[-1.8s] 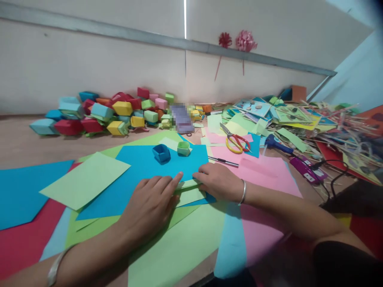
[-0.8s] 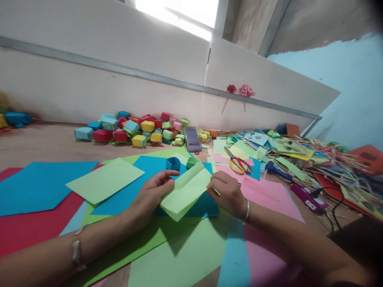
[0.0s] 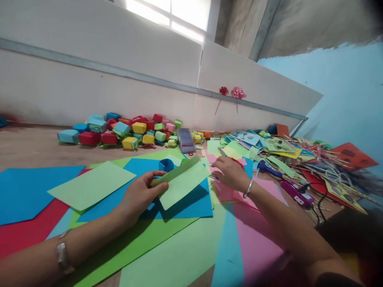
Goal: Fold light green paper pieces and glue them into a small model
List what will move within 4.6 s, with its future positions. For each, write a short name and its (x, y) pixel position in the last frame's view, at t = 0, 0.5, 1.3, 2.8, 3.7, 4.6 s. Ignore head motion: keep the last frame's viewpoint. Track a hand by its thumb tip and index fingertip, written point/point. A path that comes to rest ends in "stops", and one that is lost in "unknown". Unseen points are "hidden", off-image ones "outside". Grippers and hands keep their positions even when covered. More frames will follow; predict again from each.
light green creased paper sheet: (181, 181) (178, 195) (179, 195) (168, 194) (165, 194) (165, 196)
slim metal craft knife: (217, 174) (214, 173) (212, 167) (203, 194) (201, 200) (193, 219)
left hand: (174, 183)/(167, 177) (172, 181)/(167, 173) (172, 180)/(166, 166) (182, 226)/(194, 212) (181, 223)/(187, 215) (179, 214)/(188, 211)
right hand: (211, 175)/(211, 171) (223, 174)/(218, 175) (222, 159)/(216, 162) (212, 189)/(201, 196) (211, 196)/(200, 203) (204, 215)/(192, 226)

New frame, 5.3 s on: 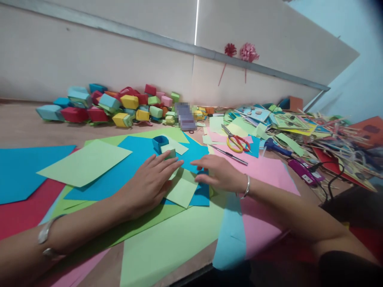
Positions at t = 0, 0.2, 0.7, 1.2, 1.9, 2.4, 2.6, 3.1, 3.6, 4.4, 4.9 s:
light green creased paper sheet: (178, 185) (181, 190) (177, 178) (178, 177) (180, 181) (175, 188) (177, 184) (181, 175) (184, 173) (185, 175) (190, 175)
left hand: (173, 180)/(183, 165) (171, 176)/(180, 164) (163, 164)/(160, 167) (163, 169)/(171, 171) (171, 174)/(173, 171) (171, 174)/(169, 180) (170, 173)/(167, 180) (169, 171)/(164, 172) (162, 176)/(166, 181) (180, 192)/(179, 177) (178, 180)/(179, 182)
right hand: (193, 179)/(188, 167) (195, 180)/(186, 172) (197, 156)/(192, 162) (198, 168)/(200, 175) (199, 170)/(193, 171) (175, 175)/(174, 180) (189, 171)/(187, 176) (202, 161)/(199, 167) (205, 168)/(203, 176) (207, 173)/(198, 177) (207, 179)/(203, 179)

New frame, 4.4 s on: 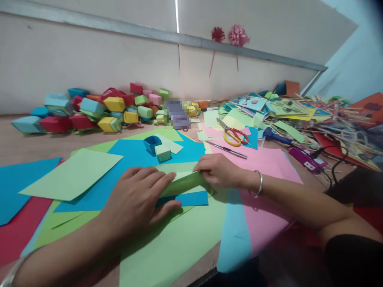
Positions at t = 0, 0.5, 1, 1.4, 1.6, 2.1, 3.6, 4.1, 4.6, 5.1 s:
left hand: (177, 196)/(174, 179) (172, 184)/(174, 186) (169, 180)/(167, 185) (165, 177)/(164, 178) (166, 176)/(168, 178) (168, 177)/(163, 185) (164, 174)/(166, 181) (170, 178)/(180, 177) (172, 180)/(180, 179) (172, 180)/(185, 178)
right hand: (205, 172)/(195, 177) (205, 178)/(201, 179) (193, 176)/(196, 180) (197, 168)/(198, 175) (198, 166)/(199, 173) (202, 167)/(195, 173) unknown

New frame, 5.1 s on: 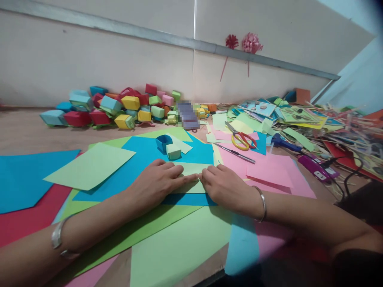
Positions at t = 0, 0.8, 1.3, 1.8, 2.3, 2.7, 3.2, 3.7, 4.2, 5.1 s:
left hand: (181, 179)/(194, 177) (159, 177)/(161, 183) (172, 175)/(173, 179) (170, 172)/(173, 178) (179, 178)/(180, 174) (177, 176)/(180, 177) (179, 185)/(173, 195) (181, 182)/(174, 194) stops
right hand: (205, 180)/(206, 183) (206, 183)/(208, 185) (204, 172)/(203, 174) (203, 171)/(198, 170) (204, 171)/(202, 173) (205, 169)/(203, 172) (205, 178)/(209, 184) (205, 178)/(212, 183) (206, 177)/(212, 183) (212, 174)/(216, 183)

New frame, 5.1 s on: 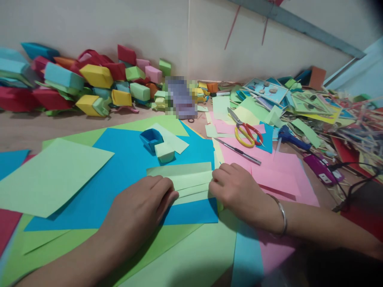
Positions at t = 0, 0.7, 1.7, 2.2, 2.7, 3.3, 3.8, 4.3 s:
light green creased paper sheet: (184, 177) (185, 177) (181, 175) (177, 180) (182, 180) (183, 186) (184, 185) (181, 180)
light green folded paper piece: (193, 195) (193, 194) (193, 194) (177, 200) (185, 199) (190, 208) (192, 211) (152, 249)
left hand: (175, 191)/(166, 202) (174, 191)/(165, 202) (170, 210)/(181, 195) (158, 223)/(166, 203) (151, 206)/(168, 200) (157, 202)/(171, 193) (166, 196)/(174, 197) (158, 195)/(174, 197)
right hand: (213, 182)/(217, 192) (224, 196)/(226, 209) (207, 199)/(205, 205) (207, 203)/(209, 211) (202, 197)/(205, 202) (205, 195)/(200, 189) (204, 195)/(191, 197) (204, 212)/(194, 213)

